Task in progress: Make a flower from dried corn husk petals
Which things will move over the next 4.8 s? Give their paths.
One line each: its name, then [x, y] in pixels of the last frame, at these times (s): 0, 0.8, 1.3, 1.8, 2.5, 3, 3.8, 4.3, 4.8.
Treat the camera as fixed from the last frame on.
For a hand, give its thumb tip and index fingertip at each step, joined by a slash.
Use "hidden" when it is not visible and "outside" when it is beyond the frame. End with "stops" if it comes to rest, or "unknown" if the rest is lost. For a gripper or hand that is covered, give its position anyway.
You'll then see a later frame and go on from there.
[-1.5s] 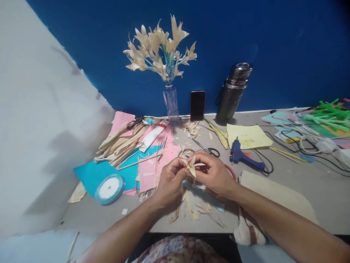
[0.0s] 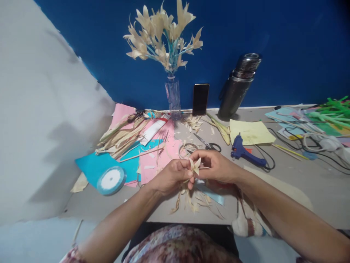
small corn husk flower: [195, 167] [199, 172] [199, 171] [185, 157] [187, 156] [194, 146] [188, 143] [185, 143] [187, 139]
left hand: [196, 174]/[195, 176] [196, 176]/[197, 176] [197, 171]/[195, 171] [188, 159]/[185, 160] [194, 159]/[194, 159] [201, 152]/[198, 152] [189, 142]/[186, 145] [189, 143]/[186, 149] [190, 142]/[186, 149]
right hand: [194, 176]/[191, 169] [197, 177]/[198, 174] [196, 175]/[197, 171] [196, 164]/[189, 154] [188, 164]/[192, 174] [197, 159]/[202, 163] [195, 157]/[196, 161] [195, 157]/[196, 162] [196, 157]/[198, 163]

